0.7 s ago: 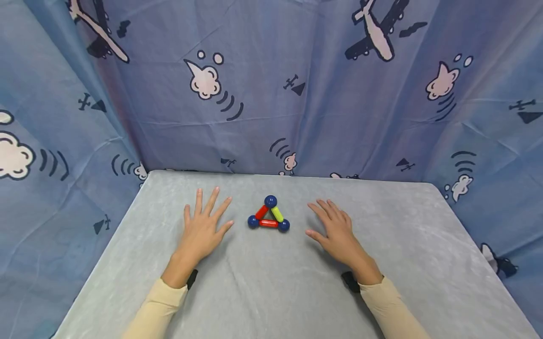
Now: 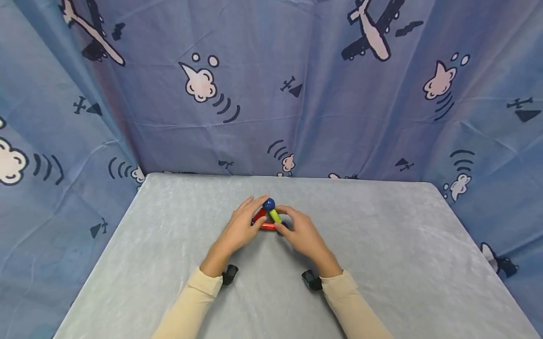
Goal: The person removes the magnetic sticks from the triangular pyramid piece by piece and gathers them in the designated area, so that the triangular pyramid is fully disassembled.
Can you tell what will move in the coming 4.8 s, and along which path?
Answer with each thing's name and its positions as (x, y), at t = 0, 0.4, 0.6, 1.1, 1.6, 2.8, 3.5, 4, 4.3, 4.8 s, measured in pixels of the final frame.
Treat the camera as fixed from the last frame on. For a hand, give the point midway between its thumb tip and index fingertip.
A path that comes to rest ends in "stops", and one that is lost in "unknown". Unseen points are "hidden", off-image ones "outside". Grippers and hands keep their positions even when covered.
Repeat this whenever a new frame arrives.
magnetic stick-and-ball structure: (269, 219) (266, 234) (267, 240) (269, 241) (270, 245) (271, 242) (270, 242) (275, 242) stops
dark blue magnetic ball: (269, 204) (266, 218) (267, 225) (268, 225) (268, 229) (255, 223) (239, 227) (238, 235) stops
red magnetic stick: (260, 215) (257, 227) (257, 233) (259, 234) hidden (256, 239) (248, 241) (250, 247) stops
left hand: (277, 207) (275, 219) (277, 224) (280, 224) (281, 228) (267, 222) (250, 226) (248, 236) stops
right hand: (283, 216) (280, 228) (281, 234) (280, 233) (282, 236) (289, 231) (314, 238) (323, 245) (324, 247) (299, 237)

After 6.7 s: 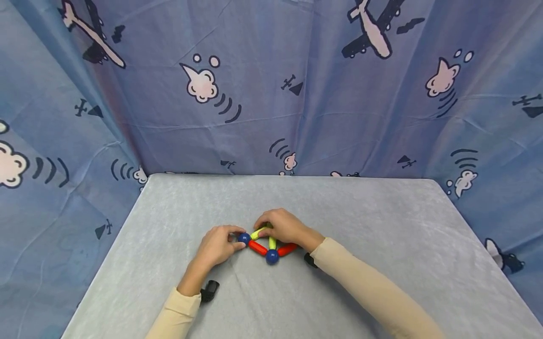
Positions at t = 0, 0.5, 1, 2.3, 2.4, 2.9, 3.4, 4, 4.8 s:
magnetic stick-and-ball structure: (277, 247) (280, 241) (281, 238) (286, 236) stops
right hand: (265, 232) (277, 223) (277, 220) (261, 242) (261, 242) (263, 242) (293, 233) (308, 237) (309, 237)

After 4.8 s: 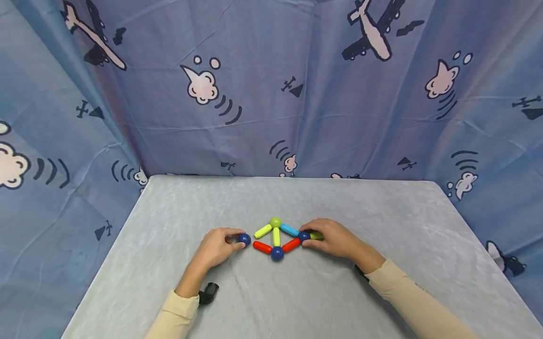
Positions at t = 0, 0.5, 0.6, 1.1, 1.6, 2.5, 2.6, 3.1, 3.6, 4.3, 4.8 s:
dark blue magnetic ball: (244, 240) (244, 240) (244, 240) (244, 240) (241, 224) (235, 204) (235, 204) (236, 203) (239, 204) stops
left hand: (255, 238) (255, 238) (255, 238) (254, 238) (251, 224) (246, 202) (246, 202) (248, 201) (250, 202) (252, 204) (263, 211)

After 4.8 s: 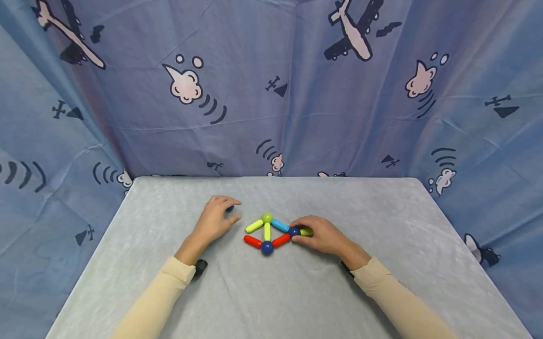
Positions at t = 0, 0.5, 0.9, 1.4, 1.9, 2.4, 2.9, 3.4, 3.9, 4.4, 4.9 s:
lime green magnetic stick: (255, 226) (255, 226) (255, 225) (255, 225) (253, 226) (253, 227) (252, 227) (242, 224) (228, 217) stops
left hand: (250, 210) (265, 227) (264, 226) (264, 225) (264, 225) (259, 227) (258, 228) (248, 224) (234, 217) stops

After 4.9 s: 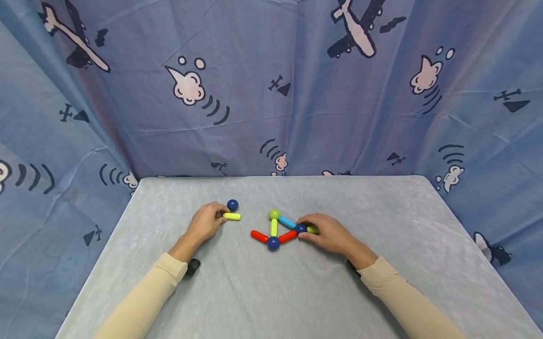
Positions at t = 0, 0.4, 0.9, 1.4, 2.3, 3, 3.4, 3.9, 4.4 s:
red magnetic stick: (260, 237) (261, 235) (261, 236) (261, 236) (261, 241) (255, 242) (254, 242) (251, 240) (236, 230)
left hand: (238, 215) (238, 215) (258, 225) (270, 237) (269, 240) (263, 242) (261, 242) (257, 241) (242, 231)

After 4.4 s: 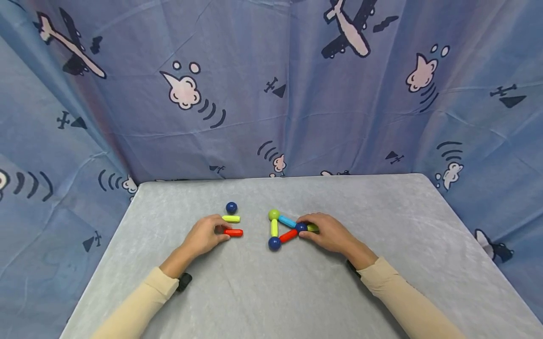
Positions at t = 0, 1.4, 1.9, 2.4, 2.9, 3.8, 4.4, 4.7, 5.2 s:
magnetic stick-and-ball structure: (283, 229) (283, 229) (282, 233) (281, 237) (280, 240) (279, 241) (279, 240) (282, 242) (282, 243)
red magnetic stick: (234, 233) (229, 225) stops
left hand: (241, 234) (234, 225) (233, 224) (233, 224) (234, 222) (276, 227) (275, 228) (278, 231) (278, 235)
right hand: (307, 229) (307, 229) (305, 231) (304, 232) (302, 234) (282, 230) (295, 231) (303, 236) (302, 234)

